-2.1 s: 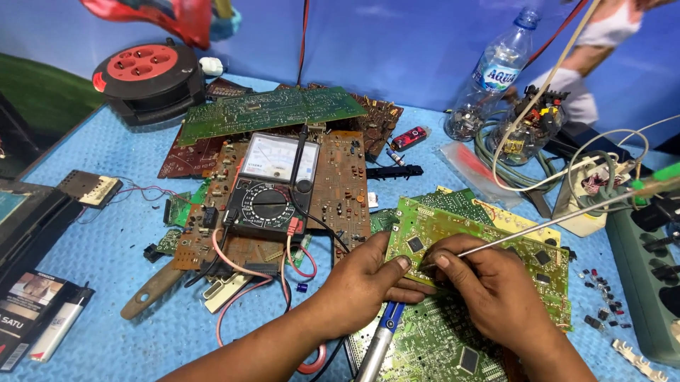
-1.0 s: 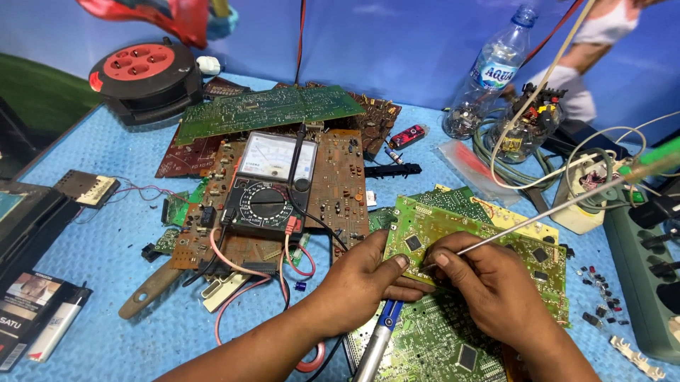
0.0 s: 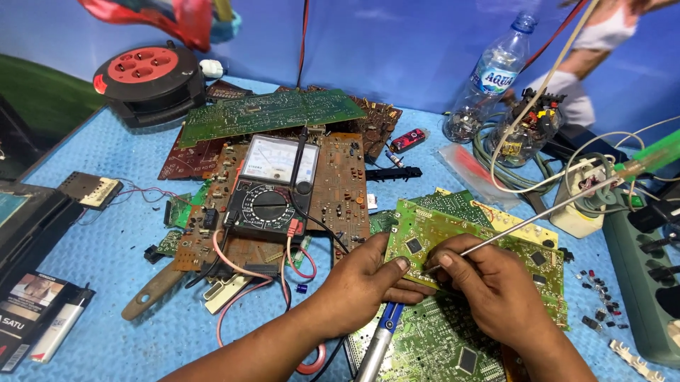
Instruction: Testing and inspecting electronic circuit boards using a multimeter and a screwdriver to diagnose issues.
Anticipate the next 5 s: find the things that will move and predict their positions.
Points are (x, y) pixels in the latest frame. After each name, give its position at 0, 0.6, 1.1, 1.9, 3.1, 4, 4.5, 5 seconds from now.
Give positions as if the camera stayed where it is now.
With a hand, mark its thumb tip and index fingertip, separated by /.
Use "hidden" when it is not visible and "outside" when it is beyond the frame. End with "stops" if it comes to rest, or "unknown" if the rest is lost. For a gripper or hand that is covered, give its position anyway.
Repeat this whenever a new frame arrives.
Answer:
long green circuit board with ribbon cable: (477, 257) (477, 257) (477, 258) (469, 251) (458, 282) (462, 250) (460, 242) (458, 236)
long green-handled screwdriver: (563, 204) (563, 211) (563, 217) (530, 278) hidden (515, 302) (509, 295) (504, 291)
left hand: (408, 259)/(416, 253) (408, 258)/(411, 250) (406, 258)/(410, 250) (405, 260)/(406, 229) (377, 254)/(368, 215) (397, 262)/(387, 231) (393, 254)/(389, 239) (388, 250)/(388, 238)
right hand: (444, 257)/(433, 261) (441, 258)/(431, 263) (441, 259)/(431, 264) (531, 227)/(523, 206) (460, 334)/(475, 328) (503, 253)/(539, 250) (511, 243)/(532, 241) (511, 239)/(527, 235)

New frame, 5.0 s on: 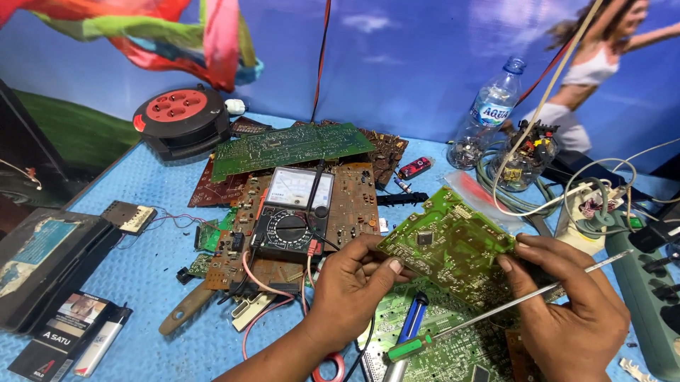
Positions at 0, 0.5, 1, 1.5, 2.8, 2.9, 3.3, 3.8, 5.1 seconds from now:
long green circuit board with ribbon cable: (459, 251) (456, 241) (420, 222) (397, 221) (401, 229) (402, 229) (392, 227) (389, 230) (472, 252)
long green-handled screwdriver: (508, 306) (507, 303) (474, 342) (451, 336) (459, 348) stops
left hand: (397, 264)/(397, 254) (381, 248)/(374, 243) (356, 237)/(346, 236) (338, 236)/(333, 225) (341, 235)/(334, 229) (340, 237)/(332, 233) (337, 239)/(328, 223) (335, 241)/(323, 226) (379, 259)/(376, 255)
right hand: (506, 254)/(520, 249) (511, 258)/(536, 231) (518, 302)/(507, 296) (520, 314)/(497, 292) outside outside outside (627, 269)/(619, 265) (558, 268)/(542, 244)

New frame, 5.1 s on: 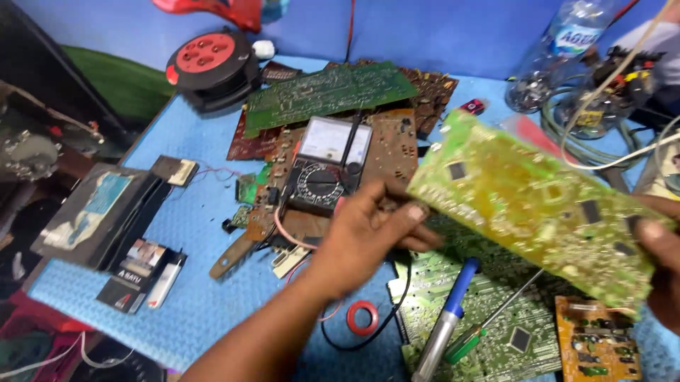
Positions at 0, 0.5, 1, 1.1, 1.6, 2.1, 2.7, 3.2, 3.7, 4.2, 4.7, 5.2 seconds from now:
long green circuit board with ribbon cable: (531, 207) (544, 256) (538, 250) (543, 254) (531, 263) (522, 247) (512, 249) (508, 246) (497, 204) (487, 201) stops
small blue capacitor: hidden hidden (432, 203) (444, 193) (445, 206) (441, 202) (450, 206) (563, 209) (480, 252) (466, 246) stops
left hand: (420, 213)/(416, 208) (344, 270)/(352, 266) (422, 211)/(430, 198) (436, 197)/(447, 182) (437, 205)/(445, 199) (431, 205)/(434, 197) (439, 211)/(445, 200) (438, 215)/(453, 193) (422, 199)/(408, 156) (421, 202)/(413, 172) (428, 200)/(427, 164) (429, 205)/(429, 163)
right hand: (639, 227)/(622, 198) (620, 244)/(605, 221) (637, 240)/(617, 218) (643, 245)/(623, 220) (633, 248)/(615, 227) (639, 225)/(663, 193) (445, 228)/(457, 214) (558, 223)/(556, 195) (478, 269)/(477, 241) (470, 260)/(465, 236) (469, 258)/(470, 238) (471, 256)/(473, 238)

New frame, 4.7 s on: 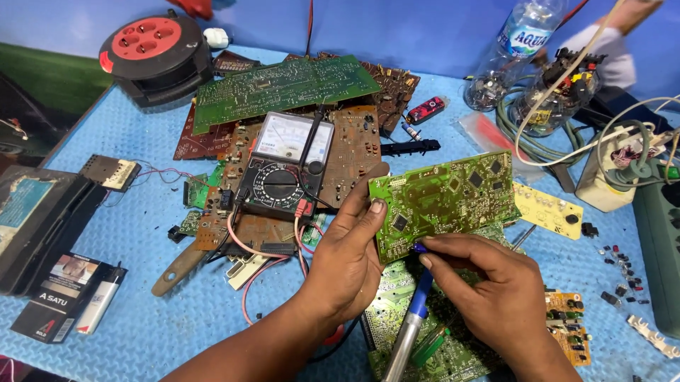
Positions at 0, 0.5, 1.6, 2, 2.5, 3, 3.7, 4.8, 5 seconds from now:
long green circuit board with ribbon cable: (446, 205) (443, 207) (446, 211) (446, 212) (447, 211) (448, 211) (449, 208) (512, 174) (442, 176)
small blue capacitor: (421, 248) (422, 249) (428, 253) (429, 253) (428, 254) (430, 255) (444, 251) (520, 274) (482, 277)
left hand: (383, 205)/(383, 166) (384, 210)/(384, 165) (394, 215)/(391, 167) (395, 216)/(392, 166) (394, 216)/(391, 166) (395, 217)/(393, 168) (393, 214)/(387, 164) (453, 273)/(455, 220) (396, 216)/(404, 216)
right hand: (426, 261)/(426, 241) (427, 260)/(430, 241) (432, 264)/(432, 247) (432, 264)/(433, 247) (431, 265)/(432, 250) (433, 266)/(433, 251) (446, 265)/(450, 245) (559, 227)/(499, 249) (491, 224)/(445, 252)

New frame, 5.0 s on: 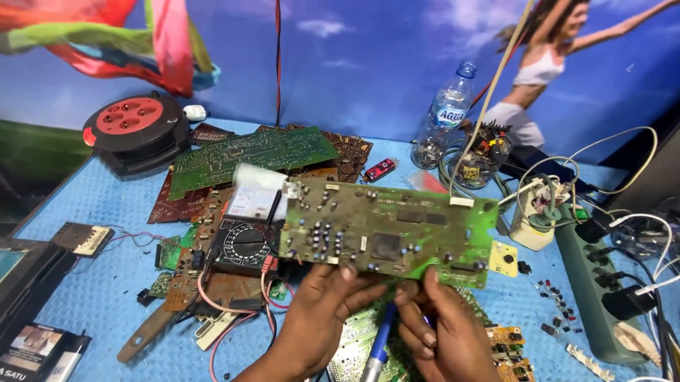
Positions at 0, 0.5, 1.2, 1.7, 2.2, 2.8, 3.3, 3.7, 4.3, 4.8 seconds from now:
long green circuit board with ribbon cable: (387, 231) (328, 216) (377, 281) (385, 286) (372, 261) (373, 261) (369, 259) (368, 256) (375, 255) (377, 256)
small blue capacitor: (427, 319) (405, 274) (440, 286) (410, 299) (401, 297) (396, 304) (395, 301) (393, 304) stops
left hand: (350, 269)/(358, 268) (325, 255)/(323, 220) (363, 293)/(363, 250) (384, 313)/(391, 297) (381, 310)/(382, 300) (375, 308)/(381, 301) (379, 310)/(381, 296) (380, 311)/(378, 301) (378, 311)/(381, 301) (374, 308)/(380, 304)
right hand: (431, 270)/(395, 298) (407, 288)/(395, 299) (444, 291)/(431, 265) (420, 298)/(407, 286) (413, 298)/(405, 285) (404, 309)/(400, 294) (404, 306)/(402, 293) (400, 314)/(397, 293) (406, 315)/(400, 299) (405, 317)/(401, 300)

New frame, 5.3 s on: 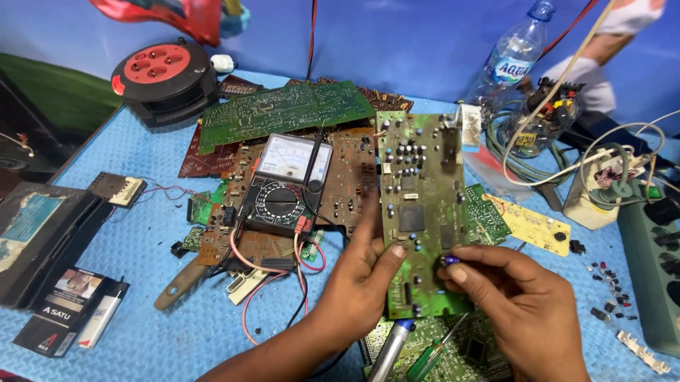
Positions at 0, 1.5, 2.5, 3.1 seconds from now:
long green circuit board with ribbon cable: (422, 215) (410, 208) (359, 170) (361, 167)
small blue capacitor: (449, 260) (423, 280) (434, 270) (431, 269)
left hand: (402, 249)/(376, 191) (403, 243)/(413, 212) (395, 249)/(391, 218) (399, 254)/(396, 224)
right hand: (457, 274)/(457, 252) (434, 290)/(428, 271) (440, 284)/(448, 267) (441, 282)/(445, 266)

